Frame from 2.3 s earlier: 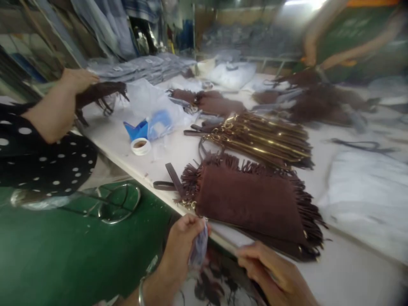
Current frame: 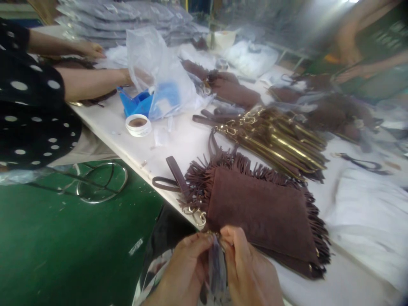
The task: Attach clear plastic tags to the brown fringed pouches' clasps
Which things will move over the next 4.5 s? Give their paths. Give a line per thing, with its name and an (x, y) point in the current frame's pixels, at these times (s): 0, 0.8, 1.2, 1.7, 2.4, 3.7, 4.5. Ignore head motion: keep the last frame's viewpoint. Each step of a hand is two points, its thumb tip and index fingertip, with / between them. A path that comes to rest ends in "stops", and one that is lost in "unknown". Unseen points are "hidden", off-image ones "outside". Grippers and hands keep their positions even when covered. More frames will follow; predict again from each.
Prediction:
short clear plastic sleeve: (217, 265) (215, 265) (218, 273) (218, 279) (222, 278) (233, 259) (224, 274)
left hand: (216, 238)/(216, 240) (217, 240)/(213, 242) (217, 245)/(213, 247) (214, 252)/(210, 252) (220, 248)/(219, 249) (209, 244)/(220, 252) (217, 249)/(219, 255)
right hand: (230, 245)/(224, 239) (226, 250)/(223, 245) (225, 255)/(218, 247) (217, 257)/(214, 254) (225, 261)/(220, 255) (248, 259)/(242, 249) (228, 270)/(222, 266)

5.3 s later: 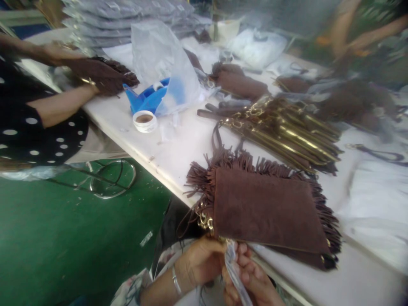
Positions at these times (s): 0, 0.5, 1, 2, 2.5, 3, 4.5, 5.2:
brown fringed pouch with wrist strap: (266, 210) (268, 210) (268, 208) (252, 175) (267, 182) stops
short clear plastic sleeve: (234, 270) (230, 269) (221, 210) stops
left hand: (230, 252)/(236, 248) (230, 251)/(235, 254) (197, 226)/(198, 219) unknown
right hand: (241, 270)/(228, 267) (235, 272)/(225, 271) (256, 243)/(249, 224) (247, 201)/(249, 192) outside outside outside outside

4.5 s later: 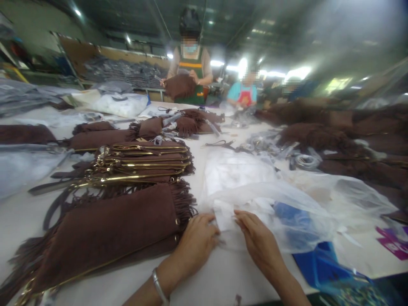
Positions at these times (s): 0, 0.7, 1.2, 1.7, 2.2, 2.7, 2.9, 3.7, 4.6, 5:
long clear plastic sleeve: (225, 218) (218, 241) (146, 282) outside outside outside outside outside outside outside
left hand: (215, 241)/(223, 237) (217, 256)/(215, 256) outside/(155, 305) outside outside outside outside unknown
right hand: (239, 223)/(233, 218) (231, 230)/(228, 225) (150, 290)/(149, 268) outside/(119, 271) outside outside outside outside outside outside

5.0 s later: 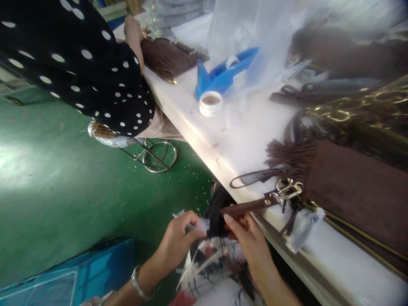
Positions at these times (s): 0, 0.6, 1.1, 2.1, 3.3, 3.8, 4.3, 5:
brown fringed pouch with wrist strap: (360, 197) (360, 197) (360, 197) (365, 199) (401, 216) (401, 219) (400, 216) (402, 222)
long clear plastic sleeve: (202, 227) (211, 238) (215, 238) (208, 233) (232, 230) (250, 230) (264, 227) (275, 221)
left hand: (205, 230)/(200, 232) (217, 242)/(211, 242) (216, 240)/(213, 241) (210, 233)/(209, 235) (236, 221)/(233, 235) (258, 218)/(259, 230) (271, 210)/(264, 231) (280, 202)/(274, 223)
right hand: (228, 217)/(230, 213) (217, 243)/(216, 240) (230, 240)/(229, 249) (230, 219)/(228, 219) (258, 217)/(253, 218) (267, 235)/(252, 224) (302, 248)/(280, 227) (305, 213)/(293, 206)

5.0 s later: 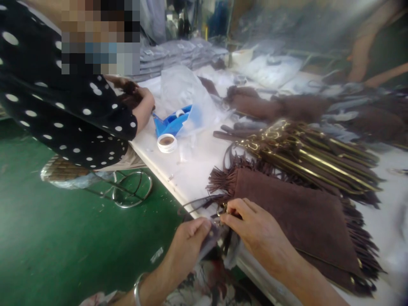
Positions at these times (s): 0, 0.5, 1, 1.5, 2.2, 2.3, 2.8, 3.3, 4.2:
brown fringed pouch with wrist strap: (296, 217) (303, 219) (303, 220) (299, 218) (298, 217) (296, 216) (298, 212) (301, 216) (302, 225)
long clear plastic sleeve: (210, 238) (221, 230) (223, 230) (217, 238) (215, 232) (216, 230) (217, 223) (216, 229) (217, 225)
left hand: (211, 221)/(212, 239) (226, 209)/(227, 226) (227, 209)/(229, 218) (222, 244)/(219, 252) (215, 245)/(215, 241) (221, 242)/(217, 239) (220, 223)/(215, 235) (222, 217)/(221, 224) (219, 220)/(217, 224)
right hand: (231, 226)/(222, 221) (239, 220)/(229, 215) (238, 216)/(234, 222) (236, 213)/(231, 218) (234, 215)/(229, 221) (234, 213)/(230, 219) (237, 206)/(234, 213) (241, 205)/(238, 209) (231, 222)/(225, 225)

